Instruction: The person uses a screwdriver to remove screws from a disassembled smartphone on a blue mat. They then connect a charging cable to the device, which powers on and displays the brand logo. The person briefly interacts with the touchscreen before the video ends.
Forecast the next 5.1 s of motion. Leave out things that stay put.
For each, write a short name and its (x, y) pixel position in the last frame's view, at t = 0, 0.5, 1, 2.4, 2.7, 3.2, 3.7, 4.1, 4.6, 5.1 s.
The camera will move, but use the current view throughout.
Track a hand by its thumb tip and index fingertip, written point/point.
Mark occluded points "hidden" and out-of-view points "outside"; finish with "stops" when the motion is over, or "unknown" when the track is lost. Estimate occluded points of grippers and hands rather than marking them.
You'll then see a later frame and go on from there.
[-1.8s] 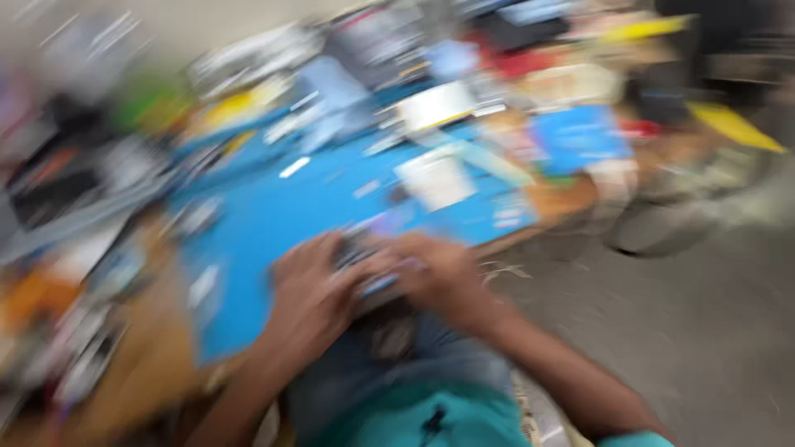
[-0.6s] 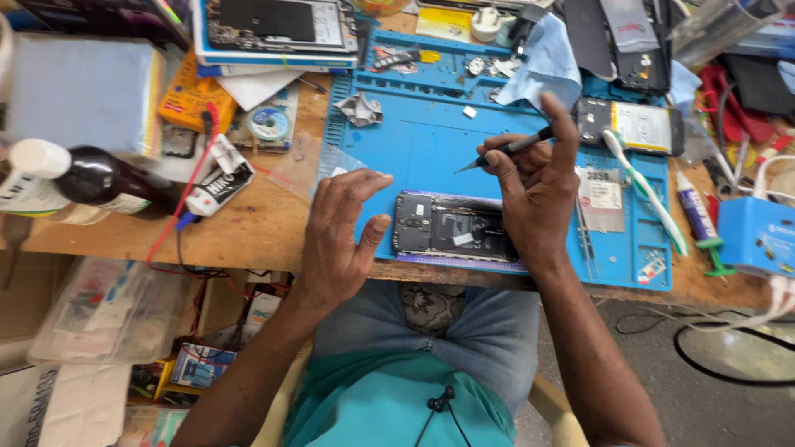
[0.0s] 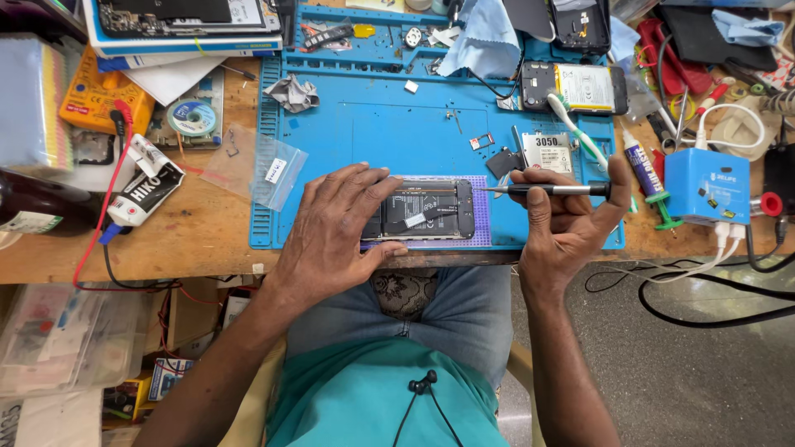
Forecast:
black and silver precision screwdriver: (553, 189) (562, 194) (548, 182) (548, 185) (545, 184) (509, 165) (505, 160) (499, 155) (480, 154) (501, 153)
left hand: (401, 249)/(397, 177) (401, 247)/(394, 179) (402, 247)/(396, 177) (463, 239)/(461, 181) (461, 245)/(460, 183) (459, 248)/(458, 181) (460, 246)/(460, 180) (455, 244)/(457, 180) (452, 234)/(456, 175) (448, 231)/(455, 173)
right hand: (536, 188)/(616, 167) (542, 192)/(622, 174) (532, 186)/(603, 161) (531, 183)/(606, 156) (528, 186)/(596, 157) (487, 174)/(520, 129) (482, 170)/(510, 119) (478, 174)/(492, 122) (461, 173)/(468, 118) (478, 161)/(498, 103)

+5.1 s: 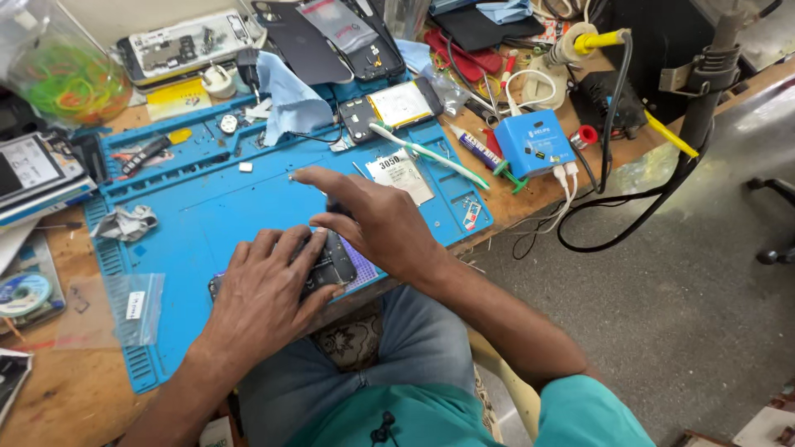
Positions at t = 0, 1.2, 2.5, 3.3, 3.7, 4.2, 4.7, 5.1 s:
black and silver precision screwdriver: (333, 209) (268, 92) (226, 109) (263, 82) (311, 58) (332, 23) (328, 17) (369, 5)
opened black smartphone with black battery: (286, 276) (293, 267) (272, 255) (263, 255) (259, 249) (262, 242) (257, 235) (266, 231)
light blue cleaning cloth: (291, 99) (291, 99) (291, 99) (291, 99) (297, 85) (283, 64) (289, 51) (279, 45)
dark phone back cover: (302, 45) (302, 45) (302, 45) (302, 45) (302, 45) (302, 45) outside (283, 9)
left hand: (334, 291)/(317, 234) (224, 167)/(213, 172) (331, 223)/(310, 228) (331, 232)/(306, 233) (328, 230)/(299, 236) (325, 226)/(295, 234) (326, 225)/(298, 230) (310, 197)/(285, 210)
right hand: (320, 222)/(301, 170) (263, 98)/(268, 39) (230, 120)/(224, 85) (265, 80)/(265, 51) (313, 56)/(309, 24) (339, 30)/outside (332, 15)/outside (377, 12)/outside

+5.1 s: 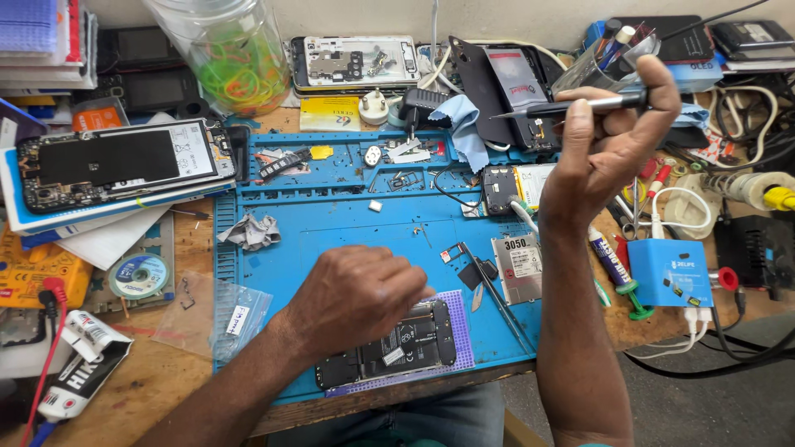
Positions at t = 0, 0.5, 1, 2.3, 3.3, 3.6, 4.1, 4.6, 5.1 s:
black and silver precision screwdriver: (574, 106) (512, 139) (508, 136) (488, 146) stops
phone chassis with black panel and white label: (127, 164) (127, 164) (127, 164) (127, 164) (127, 164) (127, 164) (127, 164) (127, 164) (167, 162)
small black and silver strip part: (284, 163) (284, 163) (284, 163) (297, 166) (282, 150) (276, 144) (284, 149) (293, 154) (303, 160)
left hand: (431, 294)/(400, 297) (421, 277)/(398, 272) (410, 250)/(399, 244) (272, 166)/(303, 153) (269, 180)/(279, 164) (284, 178)/(309, 154) (286, 176)/(307, 153) (319, 173)/(331, 183) (282, 178)/(298, 170)
right hand: (579, 116)/(634, 82) (511, 126)/(522, 92) (506, 122)/(523, 81) (495, 132)/(517, 95) (499, 133)/(521, 102) stops

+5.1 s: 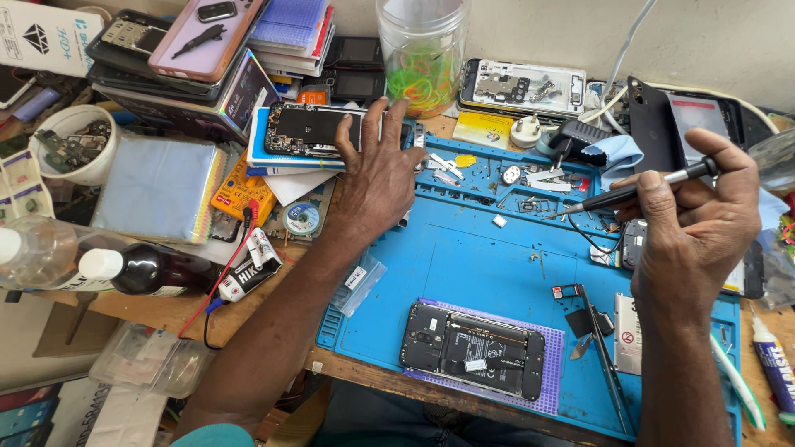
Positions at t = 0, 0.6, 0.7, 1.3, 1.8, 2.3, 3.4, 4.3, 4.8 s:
black and silver precision screwdriver: (634, 190) (633, 190) (631, 191) (644, 189) (643, 193) (620, 201) hidden hidden (743, 165)
phone chassis with black panel and white label: (325, 132) (342, 134) (344, 133) (330, 132) (337, 137) stops
crumpled grey wipe: (395, 215) (395, 215) (395, 215) (395, 215) (397, 216) (363, 197) hidden hidden (345, 229)
left hand: (405, 170)/(421, 167) (405, 165)/(409, 156) (413, 172)/(413, 163) (396, 160)/(392, 115) (388, 198)/(397, 201) (371, 199)/(368, 192) (637, 232)/(656, 219) (647, 218)/(652, 206) (474, 230)/(471, 213)
right hand: (646, 172)/(687, 143) (647, 176)/(685, 147) (644, 177)/(683, 147) (656, 178)/(699, 148) (660, 190)/(694, 153) (662, 187)/(631, 204) (544, 186)/(590, 161) (630, 139)/(721, 129) (704, 165)/outside

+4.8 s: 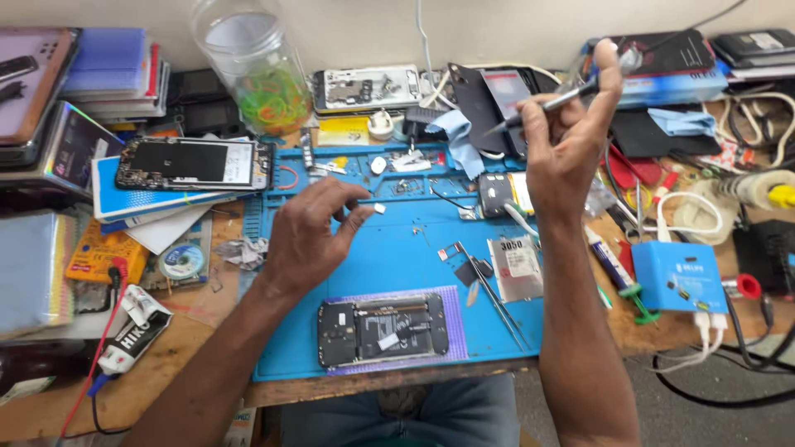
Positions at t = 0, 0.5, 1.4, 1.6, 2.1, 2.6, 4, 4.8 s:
black and silver precision screwdriver: (553, 103) (515, 115) (513, 118) (516, 117) (516, 117) (514, 117) (508, 120) (415, 190)
dark phone back cover: (475, 106) (475, 88) (475, 108) stops
left hand: (371, 213)/(363, 199) (369, 205)/(366, 195) (390, 145)/(383, 145) (404, 163)/(396, 157) (401, 153)/(399, 144) (395, 156)/(420, 156) (370, 138)/(372, 129) (374, 365)/(355, 309)
right hand: (529, 110)/(603, 61) (497, 117)/(521, 98) (500, 123)/(533, 103) (498, 119)/(534, 98) (498, 121)/(532, 97) (495, 120)/(530, 95) (494, 122)/(528, 98) (413, 201)/(415, 147)

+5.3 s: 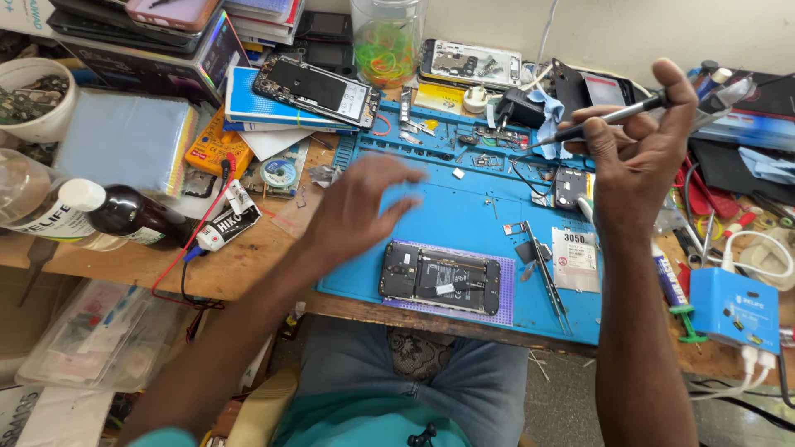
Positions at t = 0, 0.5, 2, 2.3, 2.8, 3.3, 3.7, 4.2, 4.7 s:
black and silver precision screwdriver: (601, 120) (568, 144) (772, 317) (740, 348) (759, 302) (669, 323) (700, 309) (543, 153) (620, 162)
left hand: (418, 203)/(424, 175) (452, 135)/(447, 124) (456, 166)/(461, 144) (459, 167)/(464, 146) (455, 167)/(461, 145) (455, 172)/(463, 149) (464, 172)/(468, 150) (452, 144)/(452, 124) (446, 150)/(448, 129)
right hand: (588, 121)/(650, 81) (556, 143)/(602, 105) (724, 315)/outside (708, 341)/outside (726, 314)/(734, 288) (638, 338)/(647, 325) (674, 321)/(676, 321) (532, 187)/(536, 179) (609, 208)/(604, 176)

